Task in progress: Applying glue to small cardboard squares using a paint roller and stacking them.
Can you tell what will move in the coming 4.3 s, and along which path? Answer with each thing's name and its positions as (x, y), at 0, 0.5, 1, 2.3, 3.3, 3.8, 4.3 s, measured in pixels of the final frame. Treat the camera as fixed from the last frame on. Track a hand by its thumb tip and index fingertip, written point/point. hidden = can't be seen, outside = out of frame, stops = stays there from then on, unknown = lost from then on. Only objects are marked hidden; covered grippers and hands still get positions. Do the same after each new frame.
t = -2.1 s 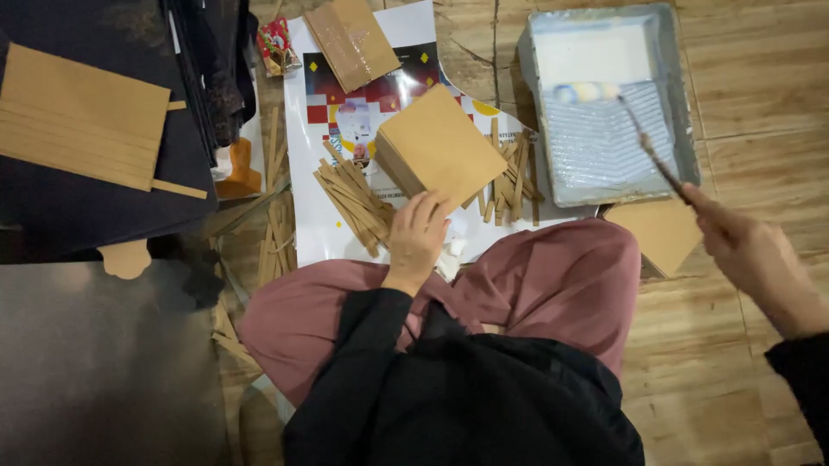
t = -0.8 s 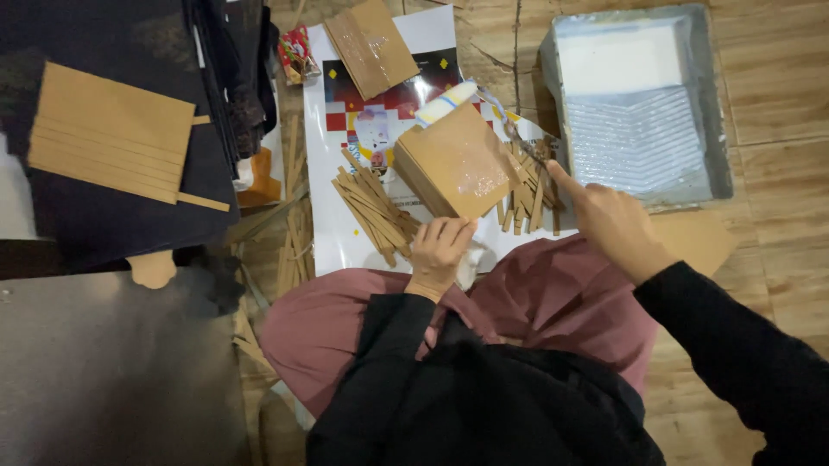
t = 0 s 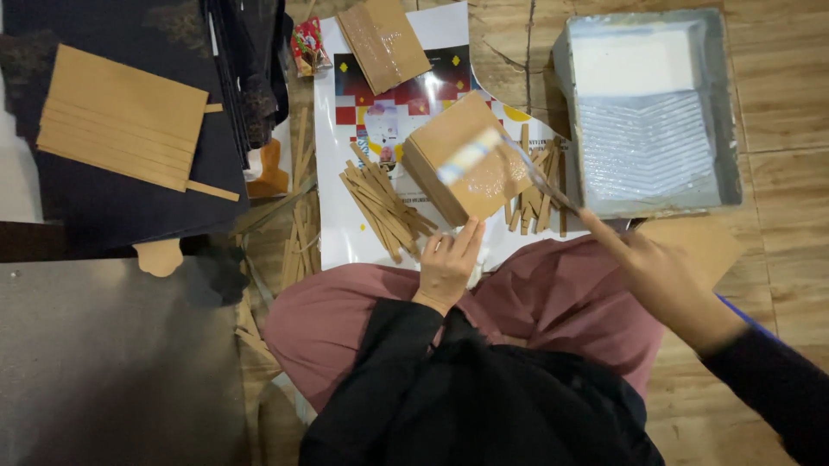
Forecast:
paint roller with blue handle: (560, 198) (527, 167) (554, 199) (635, 236) (565, 128) (590, 240) (693, 186)
left hand: (458, 234)/(480, 225) (392, 225)/(397, 212) (370, 222)/(371, 213) (390, 212)/(395, 203) (385, 214)/(388, 203) (386, 213)/(389, 205) (463, 212)/(447, 192)
right hand: (647, 272)/(585, 214) (599, 226)/(542, 180) (612, 256)/(565, 216) (705, 306)/(648, 260) (609, 182)/(568, 145) (677, 317)/(618, 264) (711, 229)/(707, 196)

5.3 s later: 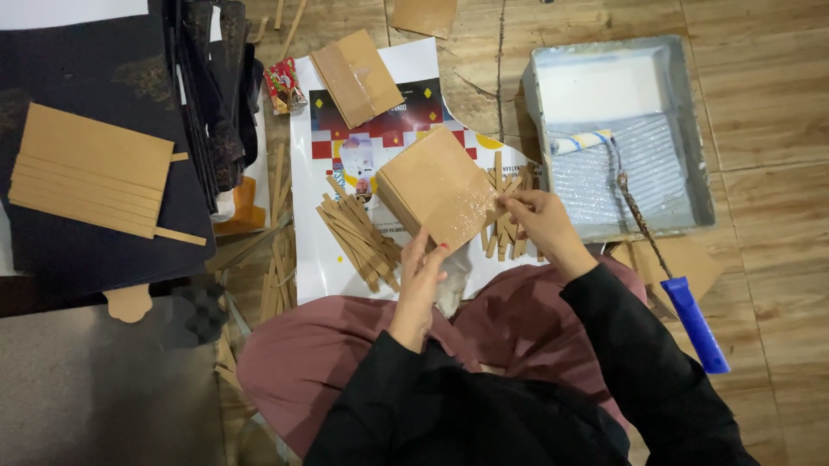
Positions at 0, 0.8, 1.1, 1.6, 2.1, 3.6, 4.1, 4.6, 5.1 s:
paint roller with blue handle: (642, 228) (642, 228) (642, 228) (642, 228) (643, 223) (683, 256) (544, 251) (565, 265) (520, 206)
brown cardboard square: (442, 188) (465, 213) (493, 97) outside outside hidden hidden hidden hidden
left hand: (446, 244)/(425, 229) (435, 264)/(425, 244) (429, 213)/(417, 186) (412, 240)/(401, 221) (436, 252)/(434, 253) (446, 248)/(444, 250) stops
right hand: (508, 203)/(506, 197) (525, 256)/(520, 242) (549, 150)/(547, 144) (623, 79)/(623, 79) (659, 243)/(676, 240) (726, 293)/(705, 258) (628, 297)/(576, 248) (650, 330)/(605, 278) (594, 246)/(553, 200)

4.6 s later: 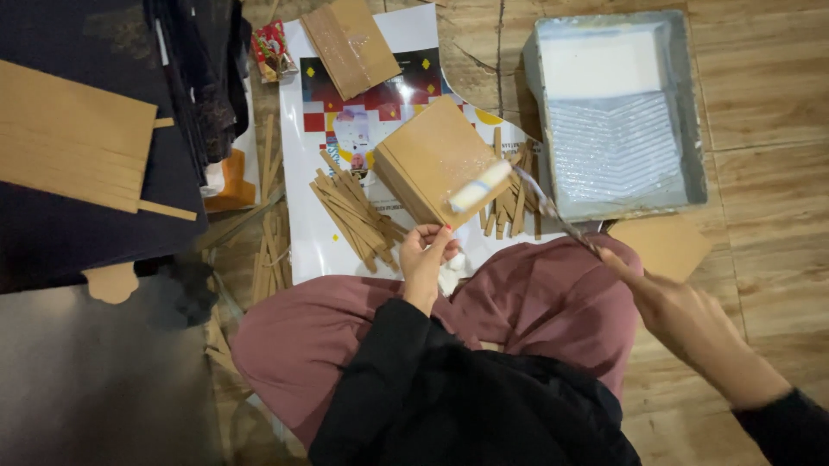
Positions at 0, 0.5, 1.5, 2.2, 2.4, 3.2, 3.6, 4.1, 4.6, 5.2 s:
paint roller with blue handle: (576, 236) (540, 167) (536, 203) (542, 226) (543, 232) (602, 268) (581, 232) (587, 236) (572, 208) (655, 166)
left hand: (446, 227)/(441, 231) (447, 226)/(441, 230) (447, 230)/(443, 234) (389, 233)/(406, 232) (341, 238)/(363, 235) (372, 231)/(374, 227) (439, 216)/(432, 217) stops
right hand: (650, 302)/(607, 252) (597, 220)/(558, 172) (629, 266)/(563, 217) (632, 292)/(571, 242) (634, 293)/(572, 251) (660, 336)/(629, 287) (645, 294)/(609, 248) (653, 303)/(616, 256) (640, 263)/(595, 216) (675, 214)/(681, 181)

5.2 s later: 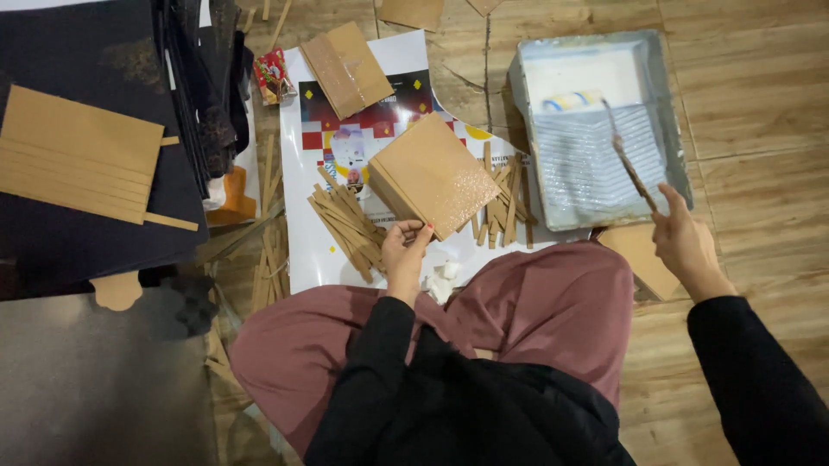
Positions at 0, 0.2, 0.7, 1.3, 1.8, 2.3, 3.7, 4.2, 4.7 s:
paint roller with blue handle: (633, 175) (635, 192) (631, 192) (631, 192) (631, 192) (631, 192) (602, 169) (649, 238) (571, 227)
brown cardboard square: (438, 176) (438, 176) (437, 173) (431, 132) outside outside outside outside hidden
left hand: (431, 226)/(420, 225) (430, 224)/(419, 226) (430, 222)/(419, 222) (399, 221)/(394, 220) (374, 211)/(379, 215) (398, 228)/(398, 224) (440, 233)/(431, 234) (438, 240)/(433, 240) (438, 240)/(435, 247)
right hand: (655, 219)/(660, 188) (648, 226)/(649, 208) (506, 183)/(499, 177) (493, 148)/(495, 146) outside (640, 152)/(640, 141) (622, 218)/(609, 185) (687, 285)/(669, 252) (637, 289)/(608, 253)

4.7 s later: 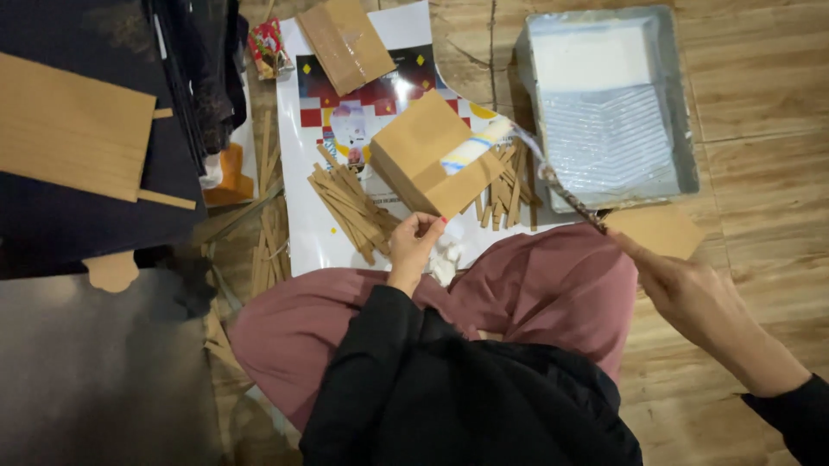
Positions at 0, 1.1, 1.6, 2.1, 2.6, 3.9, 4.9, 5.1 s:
paint roller with blue handle: (580, 207) (543, 193) (559, 208) (500, 154) (522, 188) (605, 243) (601, 249) (613, 236)
left hand: (442, 221)/(439, 228) (443, 219)/(445, 236) (445, 220)/(448, 231) (444, 219)/(446, 230) (444, 221)/(448, 232) (402, 217)/(399, 212) (431, 223)/(430, 224) (409, 221)/(409, 222)
right hand: (646, 269)/(618, 232) (614, 255)/(567, 207) (620, 269)/(587, 224) (569, 207)/(527, 167) (610, 251)/(553, 205) (668, 310)/(638, 262) (666, 311)/(633, 265) (677, 299)/(646, 260)

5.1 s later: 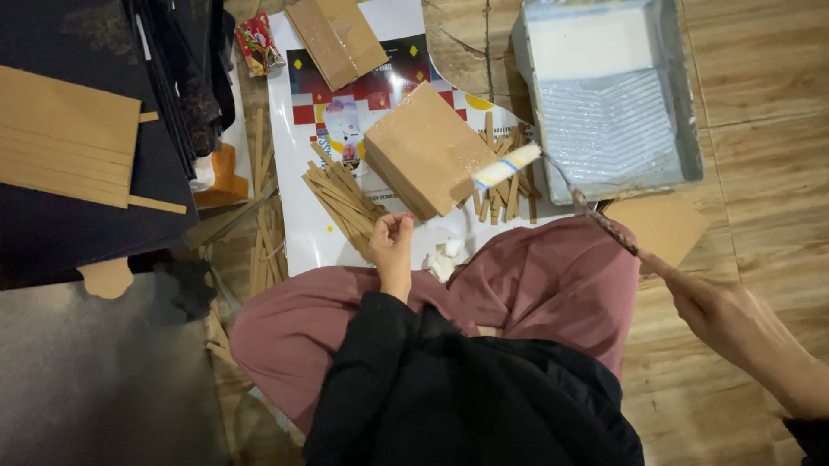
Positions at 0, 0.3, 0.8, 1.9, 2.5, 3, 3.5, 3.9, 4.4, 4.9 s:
paint roller with blue handle: (613, 229) (552, 175) (599, 224) (639, 152) (639, 152) (639, 152) (639, 152) (639, 152) (642, 154) (630, 143)
brown cardboard square: (433, 149) (433, 149) (433, 149) (432, 143) (429, 145) outside outside outside outside hidden
left hand: (406, 218)/(406, 218) (406, 219)/(405, 217) (409, 218)/(410, 218) (443, 215)/(414, 188) (417, 210)/(397, 189) (387, 187)/(371, 156) (351, 205)/(346, 190) (378, 216)/(378, 203) (378, 221)/(379, 209) (383, 219)/(384, 208)
right hand: (679, 293)/(647, 253) (607, 223)/(579, 186) (670, 281)/(632, 240) (503, 157)/(495, 144) (491, 170)/(492, 163) (509, 45)/(503, 41) (527, 18)/(528, 17) (692, 200)/(725, 186) (657, 209)/(665, 192) (655, 194)/(645, 165)

